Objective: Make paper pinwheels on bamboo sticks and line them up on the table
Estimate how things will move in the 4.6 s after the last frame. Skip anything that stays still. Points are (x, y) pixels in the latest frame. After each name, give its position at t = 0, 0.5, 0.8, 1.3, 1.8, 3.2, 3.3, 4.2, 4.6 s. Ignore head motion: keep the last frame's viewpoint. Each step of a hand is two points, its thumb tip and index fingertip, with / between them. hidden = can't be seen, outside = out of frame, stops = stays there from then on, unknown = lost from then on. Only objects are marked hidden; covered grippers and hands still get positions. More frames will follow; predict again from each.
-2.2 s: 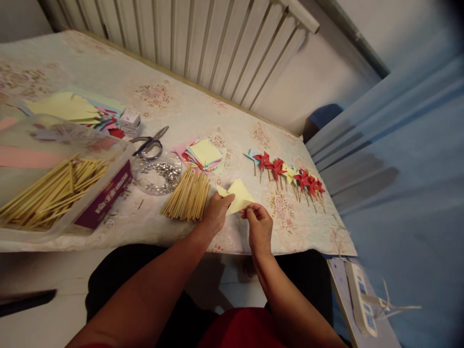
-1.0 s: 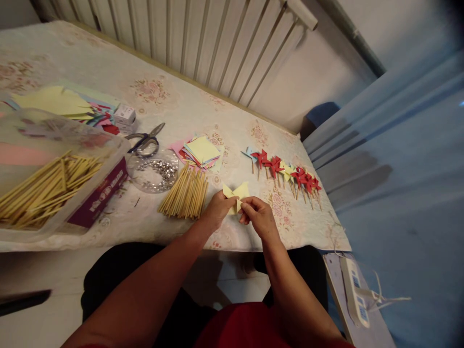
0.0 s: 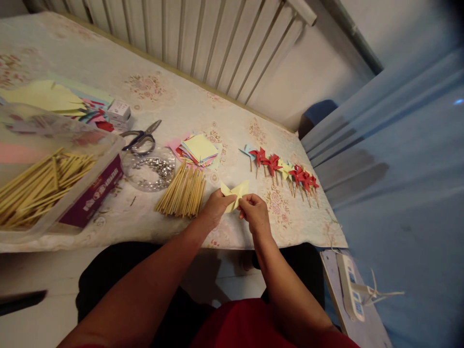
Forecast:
yellow paper pinwheel: (235, 193) (235, 194) (235, 193) (234, 194) (235, 195) (242, 201) (243, 202) (243, 195) (237, 196)
left hand: (239, 198)/(239, 195) (240, 198)/(239, 195) (240, 198)/(241, 195) (239, 199)/(238, 197) (239, 200)/(238, 197) (243, 204)/(245, 201) (242, 206)/(245, 202) (244, 200)/(241, 195) (239, 199)/(235, 198)
right hand: (240, 200)/(242, 203) (240, 201)/(242, 205) (241, 200)/(243, 205) (240, 201)/(242, 206) (238, 199)/(241, 206) (243, 202)/(243, 199) (242, 204)/(242, 199) (244, 197)/(246, 192) (239, 197)/(238, 194)

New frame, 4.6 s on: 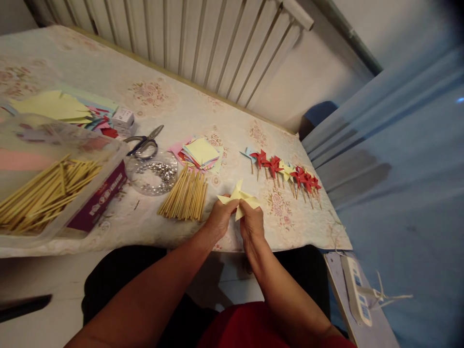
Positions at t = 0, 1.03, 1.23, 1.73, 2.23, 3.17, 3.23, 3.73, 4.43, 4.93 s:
yellow paper pinwheel: (239, 198) (242, 208) (242, 206) (240, 205) (238, 201) stops
right hand: (241, 200)/(240, 196) (245, 207)/(246, 209) (245, 205)/(245, 208) (248, 201)/(247, 204) (255, 210)/(254, 209) (245, 205)/(245, 210) stops

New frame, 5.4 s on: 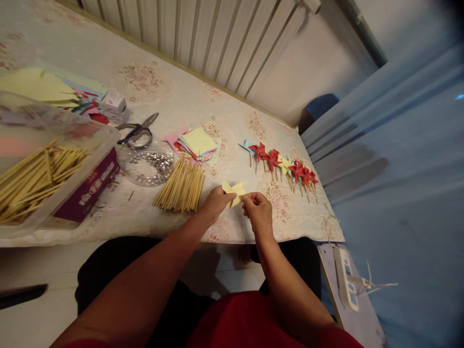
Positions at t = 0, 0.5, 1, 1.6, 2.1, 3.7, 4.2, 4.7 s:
yellow paper pinwheel: (234, 191) (238, 194) (237, 193) (235, 199) (231, 207) hidden hidden (226, 191)
left hand: (239, 195)/(240, 193) (238, 196)/(238, 194) (238, 196)/(238, 194) (236, 202)/(236, 199) (234, 211)/(230, 203) unknown
right hand: (244, 195)/(246, 200) (259, 195)/(257, 199) (257, 202)/(255, 200) (245, 205)/(241, 202) (249, 212)/(242, 208) (152, 162)/(147, 163) (148, 166)/(149, 168) (180, 134)/(181, 146)

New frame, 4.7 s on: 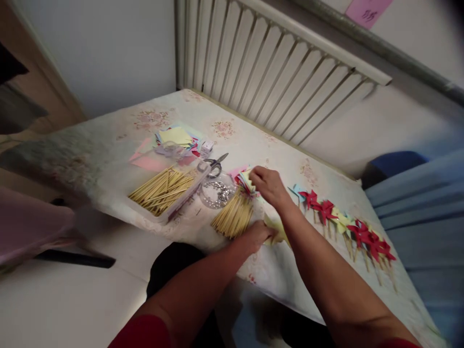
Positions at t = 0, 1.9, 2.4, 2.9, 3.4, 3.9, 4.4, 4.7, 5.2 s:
right hand: (252, 175)/(249, 182) (298, 257)/(293, 258) (298, 258)/(293, 259) (298, 259)/(293, 257) (301, 257)/(296, 258) (301, 257)/(298, 259) (303, 258)/(300, 260) (298, 242)/(295, 244) (287, 233)/(284, 236)

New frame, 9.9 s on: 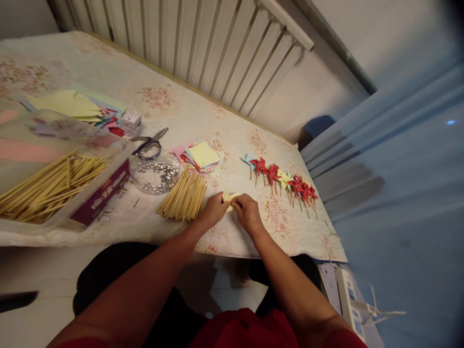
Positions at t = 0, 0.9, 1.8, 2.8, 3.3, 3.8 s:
yellow paper pinwheel: (229, 198) (229, 199) (231, 199) (233, 201) (234, 201) (235, 209)
left hand: (228, 202)/(229, 202) (228, 202)/(230, 200) (231, 203)/(232, 200) (231, 204)/(232, 202) (234, 207)/(237, 203) (237, 211)/(237, 209)

